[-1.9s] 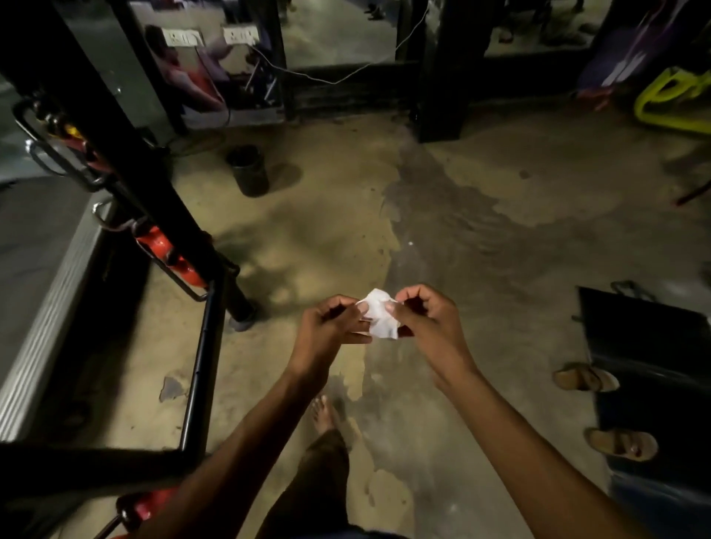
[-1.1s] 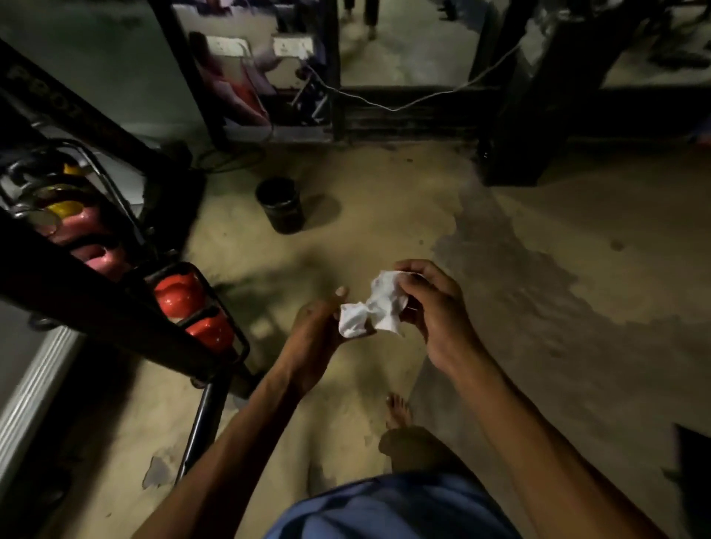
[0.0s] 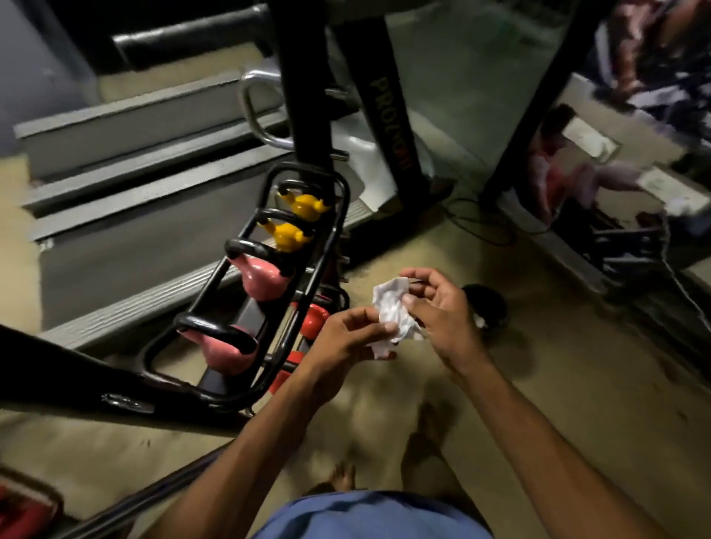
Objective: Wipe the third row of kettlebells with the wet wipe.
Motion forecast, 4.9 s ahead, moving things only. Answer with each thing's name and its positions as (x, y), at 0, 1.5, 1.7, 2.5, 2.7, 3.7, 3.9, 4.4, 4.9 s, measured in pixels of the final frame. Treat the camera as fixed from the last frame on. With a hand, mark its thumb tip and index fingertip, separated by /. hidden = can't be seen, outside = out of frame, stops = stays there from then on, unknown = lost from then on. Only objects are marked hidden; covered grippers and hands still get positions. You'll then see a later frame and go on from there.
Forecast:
white wet wipe: (394, 312) (173, 321) (177, 319) (191, 312) (190, 329) (192, 333) (187, 328) (186, 321) (185, 313)
left hand: (397, 328)/(392, 328) (244, 352)/(199, 321) (248, 352)/(198, 320) (251, 346)/(198, 323) (253, 346)/(199, 322) (247, 345)/(221, 342) (260, 351)/(239, 344) (247, 359)/(223, 335) (249, 352)/(235, 341)
right hand: (405, 301)/(401, 277) (165, 317)/(177, 321) (173, 333)/(175, 330) (179, 307)/(189, 311) (203, 321)/(194, 330) (207, 316)/(200, 323) (197, 315)/(187, 324) (177, 332)/(171, 330) (186, 309)/(189, 309)

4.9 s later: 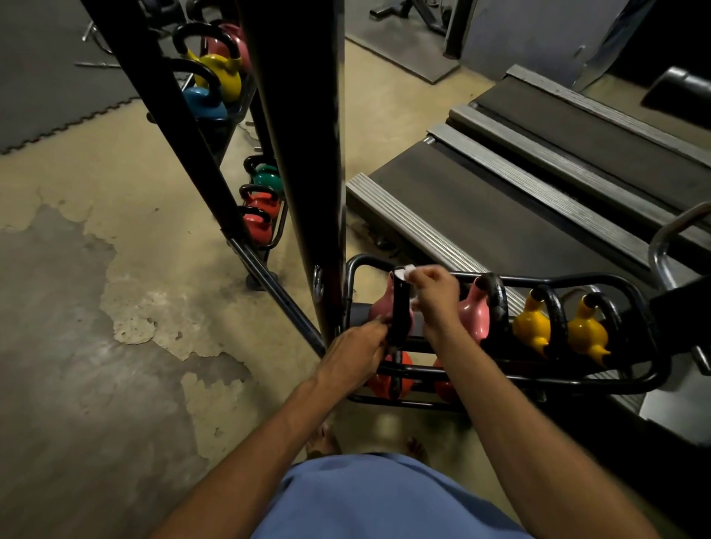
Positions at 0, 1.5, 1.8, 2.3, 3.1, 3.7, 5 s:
white wet wipe: (405, 273) (403, 282) (401, 279) (398, 275) (409, 310) (401, 324) (402, 337)
left hand: (390, 343)/(396, 325) (374, 348)/(395, 312) (371, 350)/(394, 320) (375, 349)/(393, 313) (375, 352)/(388, 320) (376, 352)/(393, 320) (402, 310)/(408, 286)
right hand: (410, 272)/(410, 275) (402, 278)/(404, 274) (386, 326)/(387, 315) (397, 268)/(401, 269) (413, 303)/(412, 305) (403, 331)/(405, 323) (398, 344)/(399, 339)

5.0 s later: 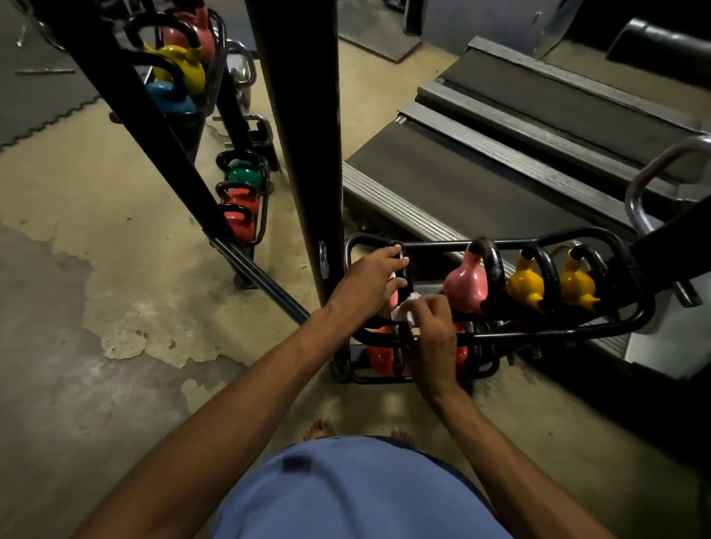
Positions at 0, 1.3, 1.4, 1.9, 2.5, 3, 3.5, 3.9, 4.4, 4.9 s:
white wet wipe: (407, 308) (413, 287) (414, 286) (405, 297) (394, 310) (416, 297) (414, 273) (396, 285) (399, 285) (402, 285)
left hand: (403, 282)/(406, 258) (404, 292)/(403, 258) (405, 290)/(404, 258) (395, 268)/(405, 254) (390, 265)/(404, 255) (397, 274)/(405, 254) (386, 293)/(394, 252) (392, 320)/(397, 310) (398, 312)/(398, 306) (401, 310)/(397, 309)
right hand: (404, 315)/(404, 309) (414, 291)/(395, 281) (416, 294)/(399, 284) (401, 318)/(385, 298) (420, 336)/(390, 329) (416, 300)/(413, 288) (410, 270)/(404, 266) (404, 321)/(393, 302) (384, 248)/(386, 250) (413, 278)/(403, 283)

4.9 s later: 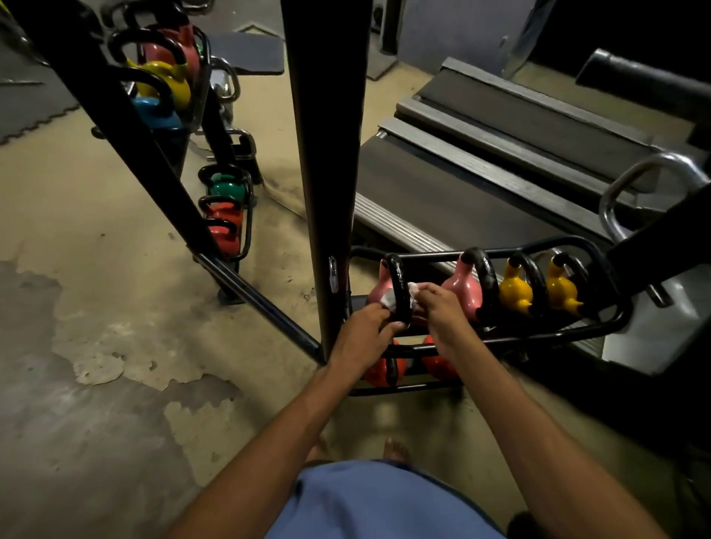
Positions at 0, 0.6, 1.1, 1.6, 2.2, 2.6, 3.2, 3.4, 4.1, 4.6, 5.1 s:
white wet wipe: (402, 296) (461, 267) (481, 234) (476, 245) (470, 257) (467, 265) (468, 247) (469, 252) (474, 267) (481, 264) (488, 250)
left hand: (402, 320)/(397, 320) (417, 301)/(403, 264) (467, 306)/(478, 273) (473, 337)/(468, 304) (490, 322)/(470, 303) (484, 321)/(473, 303) (481, 323)/(468, 295) (488, 320)/(478, 293) (487, 319)/(469, 307) (488, 321)/(479, 295) (487, 322)/(479, 297)
right hand: (412, 289)/(403, 294) (471, 257)/(466, 257) (480, 230)/(475, 233) (465, 254)/(463, 253) (486, 249)/(485, 254) (483, 265)/(469, 271) (468, 251)/(466, 250) (465, 256)/(458, 250) (490, 266)/(477, 271) (475, 262)/(478, 263) (491, 242)/(493, 250)

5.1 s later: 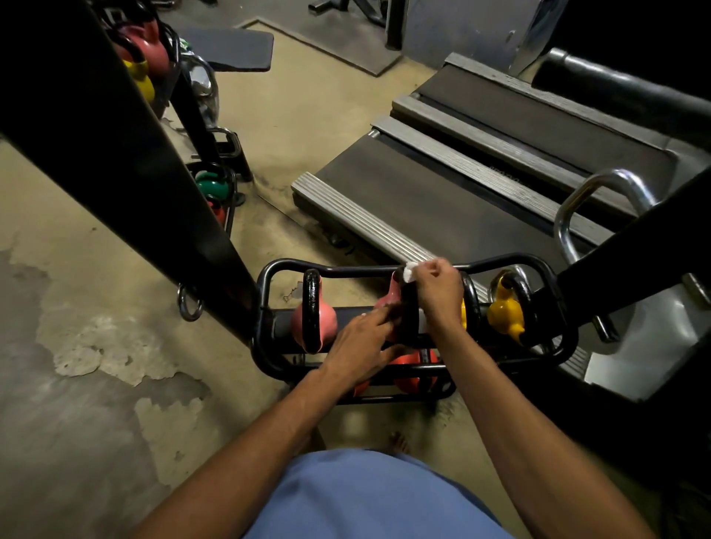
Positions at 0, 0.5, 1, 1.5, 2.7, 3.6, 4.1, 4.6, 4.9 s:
white wet wipe: (410, 271) (416, 292) (396, 277) (404, 292) (404, 289) (407, 293) (402, 309) (403, 308) (413, 308)
left hand: (407, 348)/(406, 320) (406, 347)/(398, 328) (407, 346)/(407, 315) (409, 350)/(394, 331) (400, 350)/(402, 334) (400, 350)/(407, 321) (388, 349)/(398, 328) (388, 342)/(399, 309) (390, 347)/(401, 326)
right hand: (415, 263)/(415, 271) (418, 290)/(414, 292) (399, 283)/(402, 279) (417, 291)/(398, 290) (418, 287)/(413, 287) (413, 289)/(413, 288) (421, 307)/(413, 304) (398, 338)/(397, 326) (420, 305)/(414, 301)

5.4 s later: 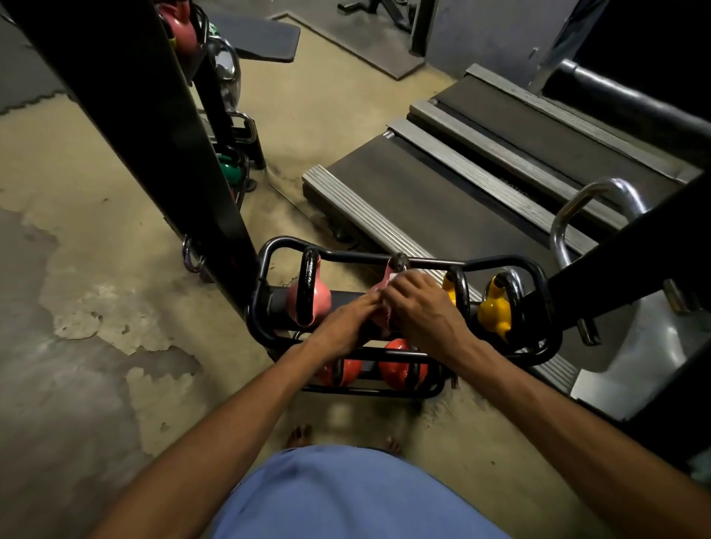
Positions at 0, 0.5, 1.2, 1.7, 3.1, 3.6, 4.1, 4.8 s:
white wet wipe: (391, 279) (404, 318) (400, 318) hidden (414, 311) (403, 323) (408, 312) (416, 295)
left hand: (383, 328)/(396, 298) (382, 331)/(397, 300) (377, 329)/(392, 296) (378, 331)/(394, 298) (380, 331)/(394, 299) (382, 330)/(396, 296) (383, 330)/(388, 286) (393, 326)/(395, 294)
right hand: (391, 308)/(385, 294) (407, 323)/(409, 316) (402, 328)/(400, 316) (389, 327)/(382, 314) (409, 314)/(406, 308) (405, 331)/(406, 326) (388, 322)/(389, 307) (416, 302)/(414, 301)

